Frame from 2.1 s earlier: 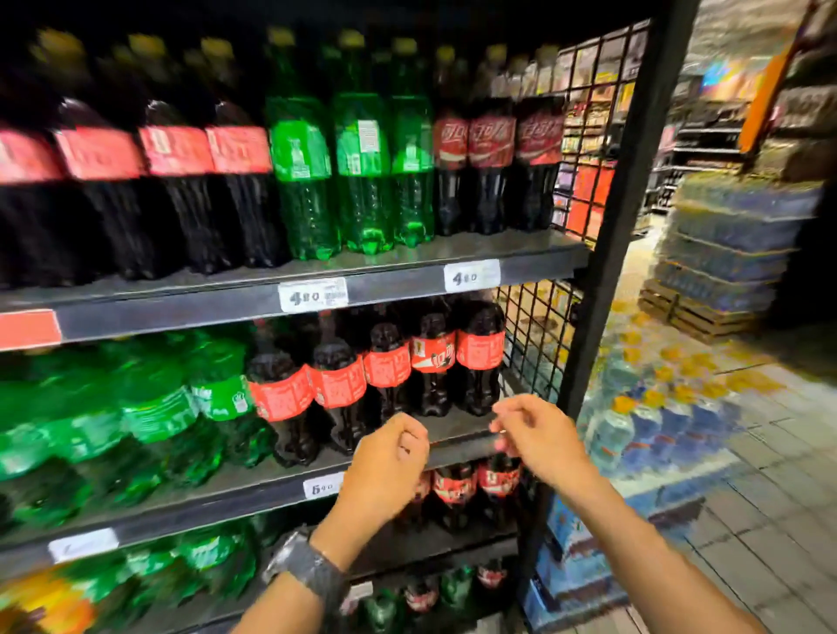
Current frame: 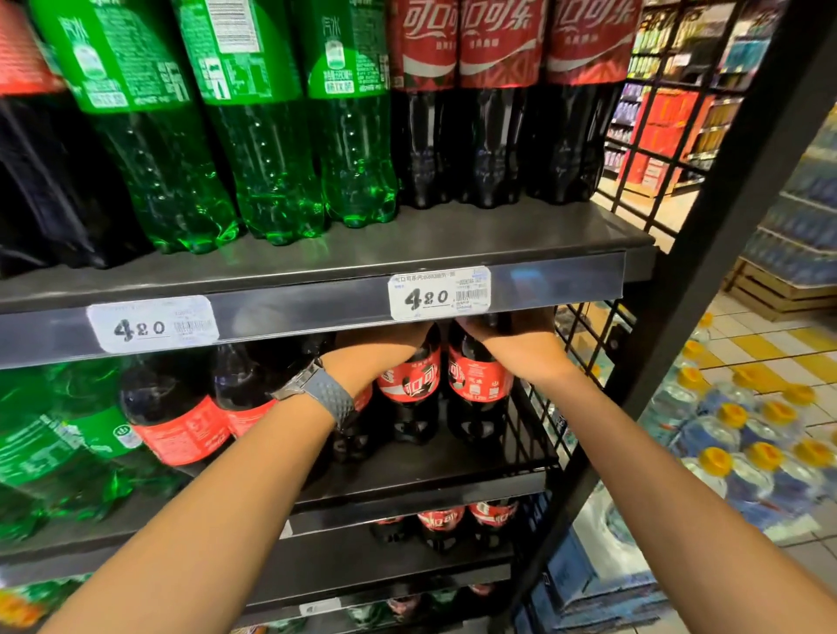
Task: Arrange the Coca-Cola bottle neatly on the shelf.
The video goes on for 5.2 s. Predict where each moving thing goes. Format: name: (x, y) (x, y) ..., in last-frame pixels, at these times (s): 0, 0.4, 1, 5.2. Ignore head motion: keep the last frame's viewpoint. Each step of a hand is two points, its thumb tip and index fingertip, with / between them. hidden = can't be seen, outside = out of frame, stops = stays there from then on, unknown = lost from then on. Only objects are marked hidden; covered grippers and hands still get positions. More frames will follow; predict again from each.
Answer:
Coca-Cola bottle: (479, 376) (484, 375) (484, 374) (499, 368)
right hand: (455, 319)/(479, 296) (469, 326)/(486, 299) (468, 319)/(486, 300) (307, 340)/(340, 308)

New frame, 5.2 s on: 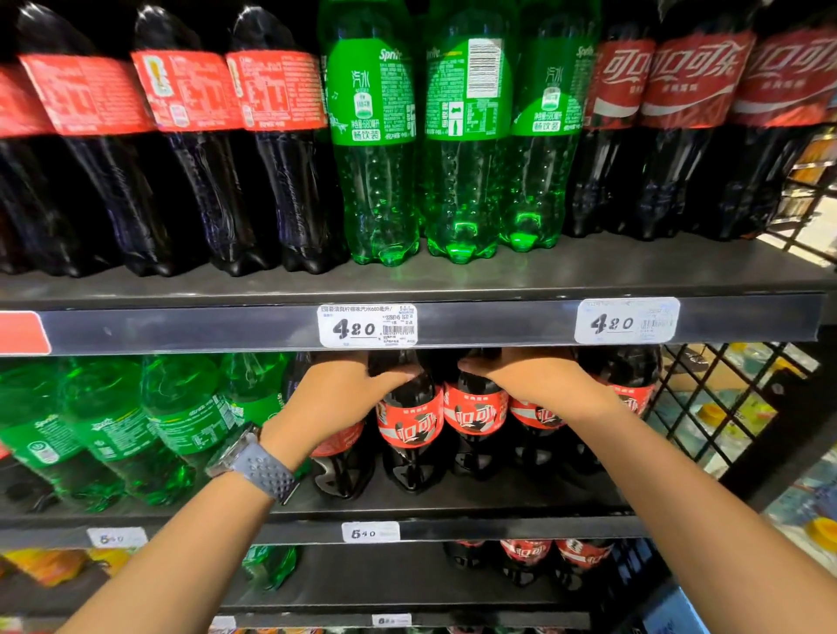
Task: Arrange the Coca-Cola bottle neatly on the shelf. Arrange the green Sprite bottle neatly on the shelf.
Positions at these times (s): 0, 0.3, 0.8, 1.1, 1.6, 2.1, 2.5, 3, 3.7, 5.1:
Coca-Cola bottle: (411, 421) (404, 419) (392, 438) (396, 423) stops
Coca-Cola bottle: (336, 438) (336, 438) (323, 428) (328, 426) (323, 427) (342, 424) stops
large green Sprite bottle: (262, 399) (262, 399) (262, 399) (262, 399) (262, 399) (262, 399) (262, 399) (255, 421) (260, 419) (261, 424)
left hand: (413, 367)/(392, 358) (313, 376)/(283, 393) (318, 372)/(300, 356) (324, 358)/(316, 351) (254, 364)/(267, 365) (234, 432)/(249, 422) (173, 431)/(184, 418) (166, 368)/(114, 397) (183, 374)/(183, 368) (128, 377)/(196, 356)
right hand: (456, 352)/(475, 325) (440, 356)/(470, 380) (344, 371)/(358, 362) (339, 372)/(359, 367) (295, 356)/(337, 326) (309, 361)/(352, 348) (291, 354)/(325, 348) (201, 362)/(255, 363) (223, 367)/(265, 345) (228, 364)/(283, 341)

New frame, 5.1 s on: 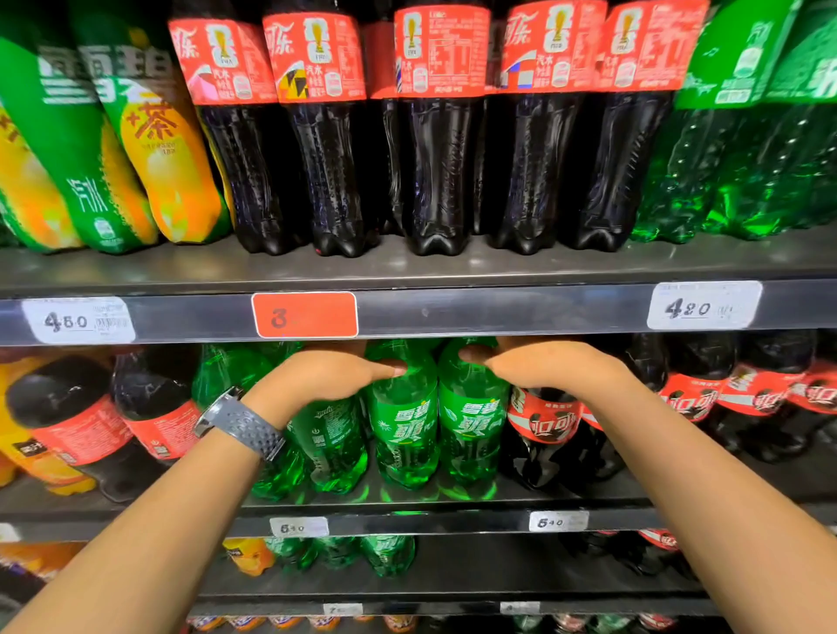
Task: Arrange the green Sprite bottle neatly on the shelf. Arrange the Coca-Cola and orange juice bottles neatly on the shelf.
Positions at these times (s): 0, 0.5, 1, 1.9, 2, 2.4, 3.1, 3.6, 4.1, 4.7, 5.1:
large green Sprite bottle: (332, 431) (332, 431) (332, 431) (323, 421) (324, 420) (321, 421) (299, 417) stops
large green Sprite bottle: (238, 390) (238, 390) (238, 390) (238, 436) (236, 437) (242, 431) (233, 435) stops
Coca-Cola bottle: (163, 429) (163, 429) (163, 429) (163, 429) (163, 429) (163, 429) (163, 429) (163, 429) (139, 432) (149, 429) (157, 429)
Coca-Cola bottle: (79, 429) (79, 429) (79, 429) (79, 429) (79, 429) (79, 429) (79, 429) (79, 429) (49, 436) (21, 438) outside
left hand: (347, 363)/(396, 342) (404, 363)/(355, 378) (236, 357)/(243, 346) (259, 376)/(177, 399) (260, 377)/(179, 399) (244, 373)/(172, 393) (116, 369)/(107, 380) (24, 368)/outside (50, 369)/outside (48, 372)/(30, 365) (56, 374)/(21, 369)
right hand: (458, 349)/(482, 326) (456, 350)/(493, 360) (316, 384)/(326, 355) (292, 378)/(340, 325) (297, 380)/(343, 324) (288, 369)/(347, 332) (257, 365)/(284, 362) (136, 393)/(162, 373) (100, 370)/(137, 398) (95, 372)/(170, 373) (118, 377)/(178, 341)

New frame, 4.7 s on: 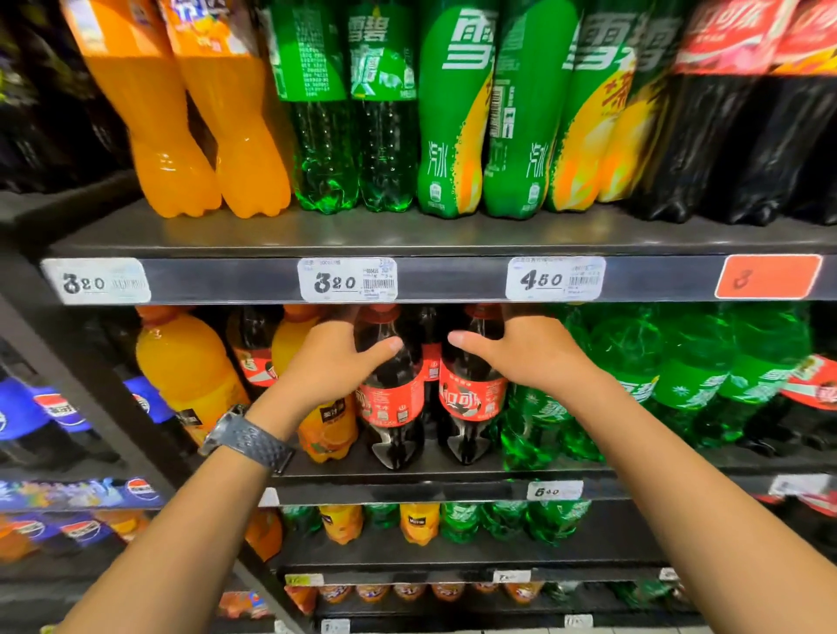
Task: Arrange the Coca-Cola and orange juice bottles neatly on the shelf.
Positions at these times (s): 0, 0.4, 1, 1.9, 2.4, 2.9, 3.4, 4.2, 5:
Coca-Cola bottle: (471, 392) (474, 392) (477, 393) (425, 393) stops
Coca-Cola bottle: (391, 396) (395, 397) (399, 397) (366, 400) (350, 403) (290, 423) stops
Coca-Cola bottle: (258, 363) (258, 363) (258, 363) (258, 363) (258, 363) (258, 363) (258, 363) (267, 370) (259, 391)
orange juice bottle: (191, 375) (191, 375) (191, 375) (191, 375) (191, 375) (191, 375) (191, 380) (140, 395) (140, 395)
left hand: (398, 335)/(367, 329) (404, 337)/(371, 332) (408, 352)/(363, 357) (349, 355)/(291, 362) (331, 367)/(290, 360) (238, 419)/(193, 392) (242, 431)/(201, 396) (283, 303)/(274, 278) (275, 325)/(247, 333)
right hand: (451, 335)/(487, 340) (460, 341)/(483, 309) (462, 342)/(493, 330) (352, 364)/(399, 351) (356, 364)/(403, 360) (361, 355)/(398, 330) (294, 392)/(280, 357) (265, 373)/(307, 341) (284, 371)/(322, 338)

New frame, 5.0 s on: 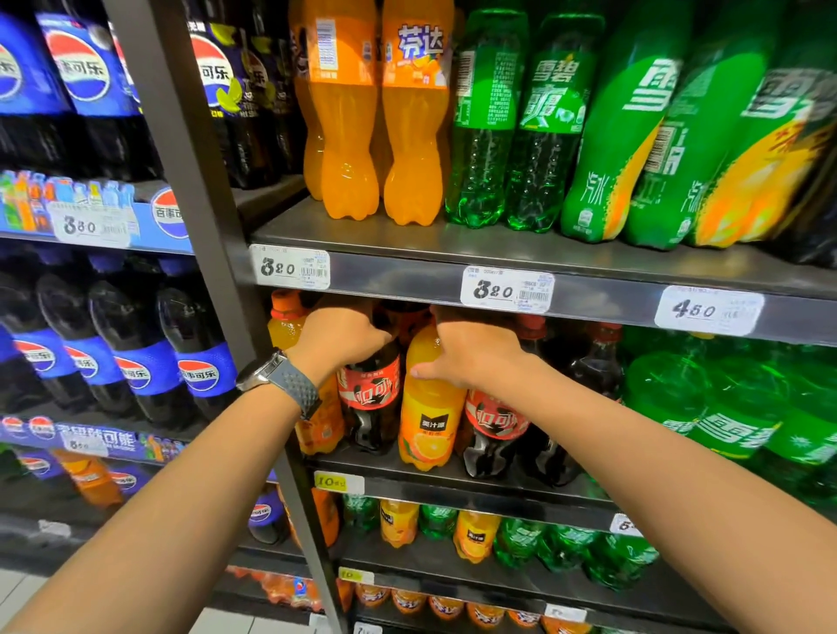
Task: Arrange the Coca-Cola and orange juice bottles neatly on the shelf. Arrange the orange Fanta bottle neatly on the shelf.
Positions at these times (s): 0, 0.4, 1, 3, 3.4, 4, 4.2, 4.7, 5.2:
Coca-Cola bottle: (370, 383) (373, 387) (368, 388) (362, 384) (379, 359) (379, 359) (379, 359) hidden hidden
left hand: (395, 324)/(367, 328) (391, 330)/(355, 342) (316, 420)/(288, 393) (313, 423)/(288, 419) (347, 462)/(324, 471) (443, 470)/(443, 441) (447, 395)/(459, 372) outside outside
right hand: (407, 366)/(440, 340) (395, 367)/(439, 355) (293, 326)/(308, 290) (359, 321)/(366, 314) (434, 332)/(445, 299) (503, 383)/(513, 338) (487, 374)/(471, 316) outside outside

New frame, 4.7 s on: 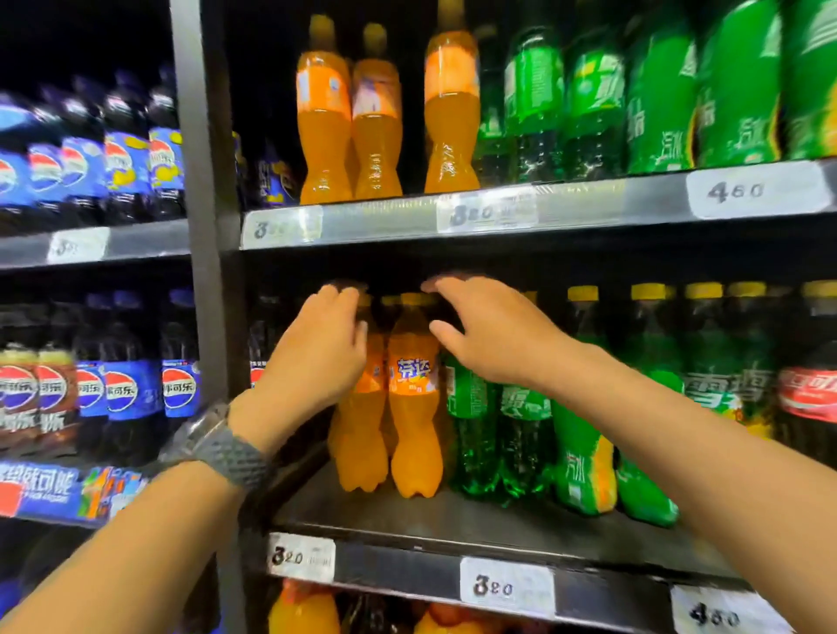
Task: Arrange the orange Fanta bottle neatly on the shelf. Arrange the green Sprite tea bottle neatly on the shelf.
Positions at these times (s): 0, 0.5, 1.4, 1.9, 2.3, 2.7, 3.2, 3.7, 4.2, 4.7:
orange Fanta bottle: (357, 405) (363, 398) (356, 401) (354, 398) (351, 395) (343, 395) (344, 409) stops
orange Fanta bottle: (415, 399) (414, 398) (409, 402) (404, 398) (404, 401) (390, 397) (399, 416) stops
small green Sprite bottle: (473, 405) (473, 405) (473, 405) (473, 405) (473, 405) (473, 405) (473, 405) (470, 393) (456, 396) (451, 393)
small green Sprite bottle: (526, 412) (526, 412) (526, 412) (526, 412) (526, 412) (526, 412) (526, 412) (523, 396) (511, 396) (502, 395)
left hand: (362, 321)/(361, 304) (354, 308)/(374, 285) (362, 307)/(364, 299) (367, 301)/(361, 284) (363, 309)/(363, 299) (343, 311)/(354, 297) (406, 284)/(409, 262) (498, 302)/(473, 290) (467, 304)/(469, 294) (464, 309)/(465, 293)
right hand: (429, 319)/(422, 279) (401, 300)/(401, 300) (396, 304)/(395, 292) (389, 304)/(383, 290) (390, 304)/(392, 288) (378, 302)/(381, 288) (434, 278)/(432, 274) (502, 307)/(508, 292) (488, 306)/(492, 300) (487, 302)/(486, 294)

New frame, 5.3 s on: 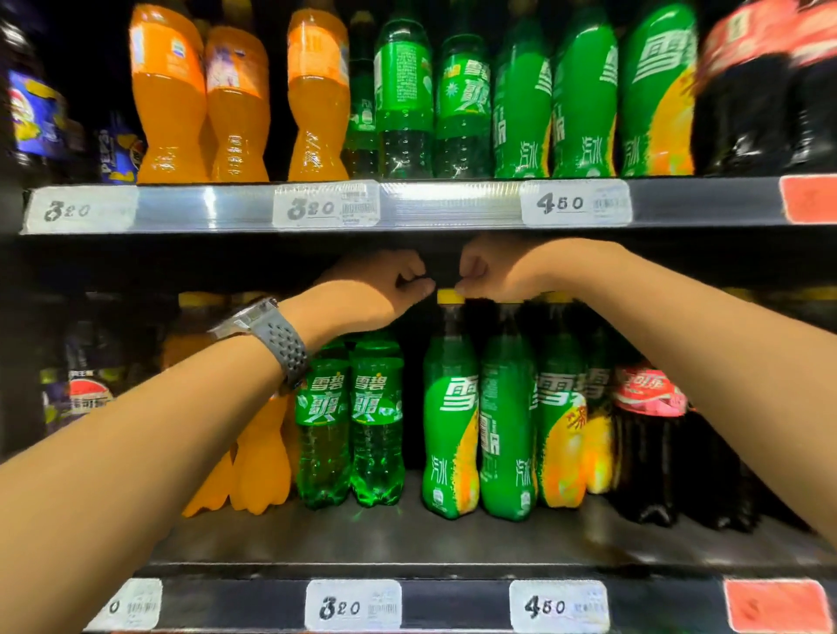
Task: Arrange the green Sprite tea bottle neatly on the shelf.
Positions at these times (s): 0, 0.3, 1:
green and yellow Sprite tea bottle: (451, 416) (451, 415) (436, 409)
left hand: (431, 283)/(423, 275) (468, 306)/(453, 294) (442, 300)/(443, 290)
right hand: (453, 287)/(474, 286) (490, 308)/(488, 298) (470, 314)/(483, 295)

